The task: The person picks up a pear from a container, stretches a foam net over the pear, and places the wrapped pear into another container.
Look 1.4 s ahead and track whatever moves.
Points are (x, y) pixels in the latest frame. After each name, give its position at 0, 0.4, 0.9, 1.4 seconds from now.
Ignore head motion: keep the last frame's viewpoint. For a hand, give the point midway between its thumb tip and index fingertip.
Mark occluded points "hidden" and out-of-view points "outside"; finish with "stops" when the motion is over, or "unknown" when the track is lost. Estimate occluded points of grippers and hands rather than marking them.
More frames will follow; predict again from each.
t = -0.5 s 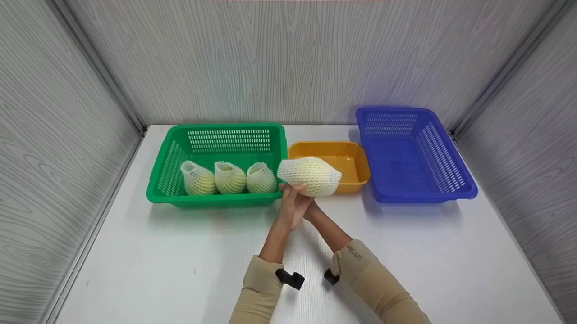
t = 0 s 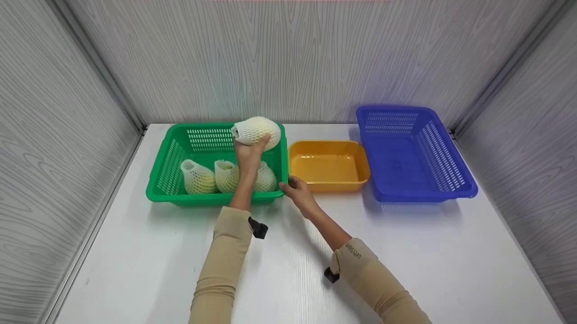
pear wrapped in white foam net: (258, 132) (256, 140) (261, 156) (263, 158)
left hand: (253, 127) (251, 135) (255, 150) (256, 153)

